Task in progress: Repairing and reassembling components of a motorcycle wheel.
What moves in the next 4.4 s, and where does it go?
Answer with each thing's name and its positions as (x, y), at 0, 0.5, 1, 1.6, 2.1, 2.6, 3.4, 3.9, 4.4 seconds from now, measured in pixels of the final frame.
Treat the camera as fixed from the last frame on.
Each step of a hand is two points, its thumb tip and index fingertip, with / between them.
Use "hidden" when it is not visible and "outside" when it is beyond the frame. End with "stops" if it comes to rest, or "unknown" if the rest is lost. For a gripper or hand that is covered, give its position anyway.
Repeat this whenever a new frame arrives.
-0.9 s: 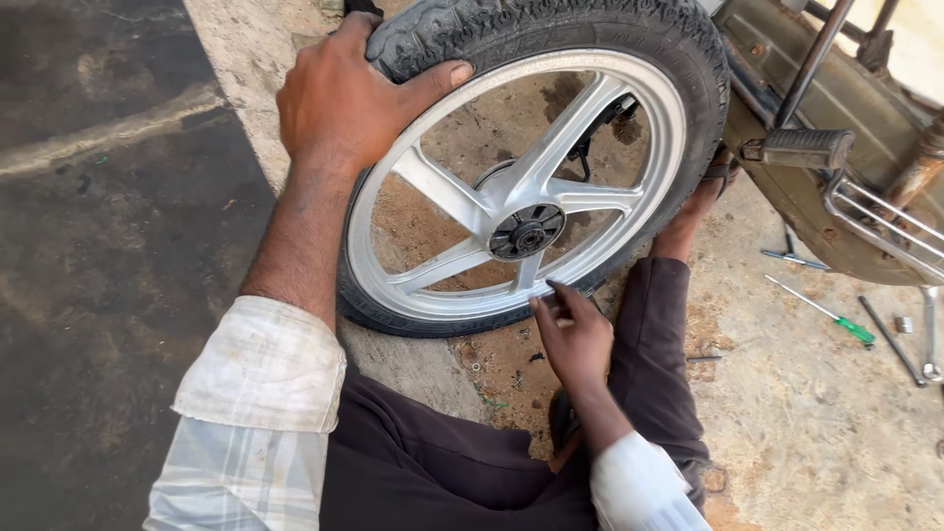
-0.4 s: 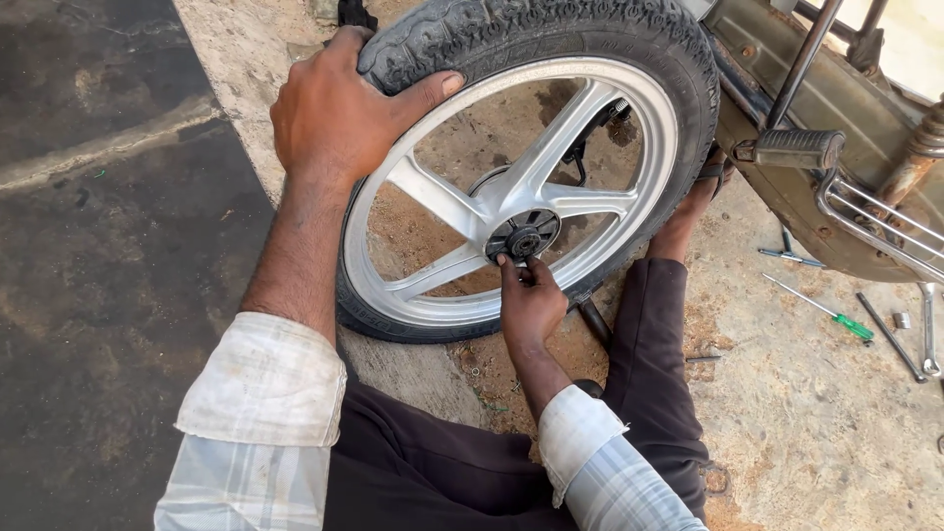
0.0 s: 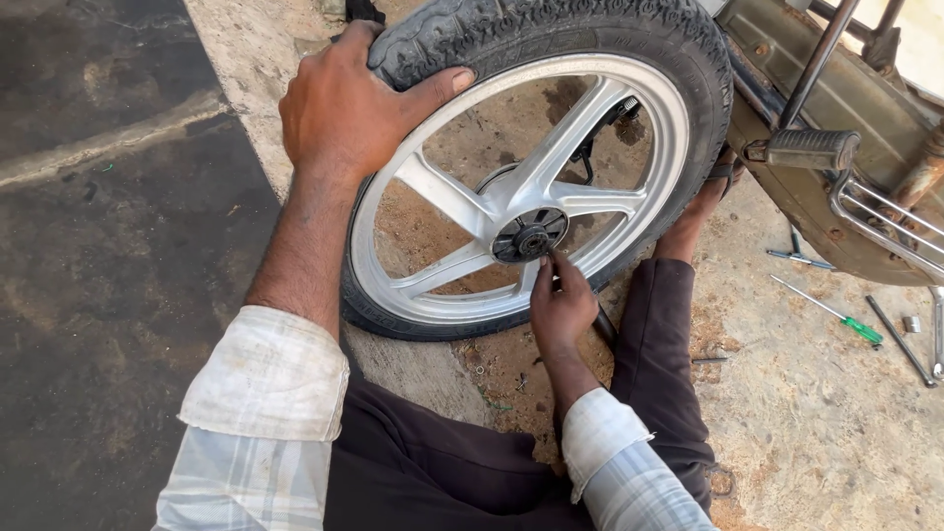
motorcycle wheel with silver spokes and black tire: (531, 174) (531, 175) (528, 175) (526, 173) (534, 176) (544, 194) (602, 240) (540, 234) (565, 234)
steel hammer with dark handle: (603, 324) (603, 324) (603, 324) (603, 324) (603, 324) (603, 324) (603, 324) (596, 313) (688, 315)
left hand: (458, 90)/(365, 29) (457, 90)/(369, 32) (459, 91)/(371, 35) (466, 97)/(384, 50) (472, 128)/(393, 56) (479, 155)/(407, 75) (612, 66)/(585, 1) (643, 150)/(580, 55) (634, 174)/(593, 56)
right hand: (541, 258)/(549, 249) (549, 242)/(559, 231) (524, 229)/(546, 223) (574, 272)/(584, 260) (689, 302)/(707, 288) (748, 261)/(784, 239) (719, 378)/(717, 315) (582, 330)/(589, 318) (555, 209)/(550, 193)

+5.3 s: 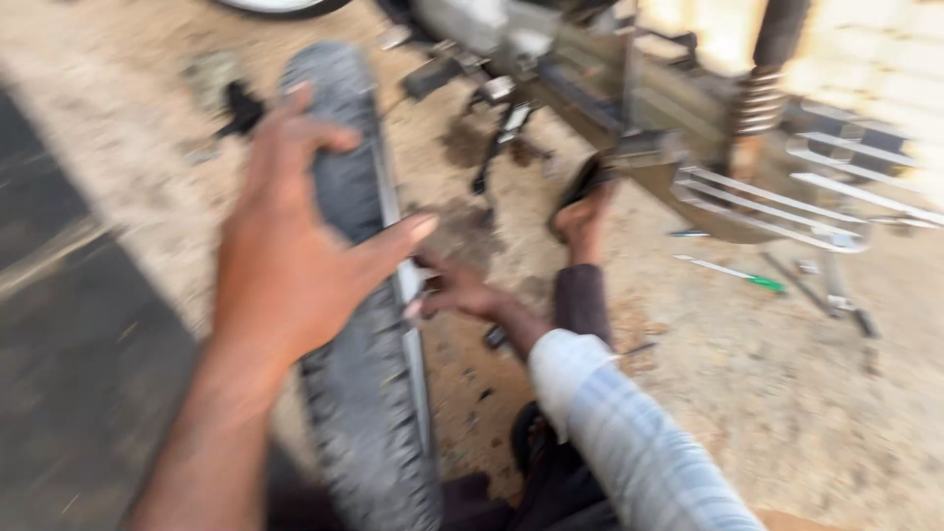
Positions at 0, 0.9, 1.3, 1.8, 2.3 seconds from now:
motorcycle wheel with silver spokes and black tire: (358, 295) (337, 297) (334, 286) (325, 282) (342, 275)
steel hammer with dark handle: (497, 339) (514, 342) (499, 313) (521, 300) (568, 271)
left hand: (417, 229)/(339, 148) (379, 226)/(293, 148) (385, 225)/(302, 144) (368, 217)/(281, 137) (369, 214)/(284, 134)
right hand: (412, 311)/(412, 245) (511, 374)/(534, 347) (501, 339)/(518, 341) (503, 291)/(510, 284) (545, 246)/(547, 246)

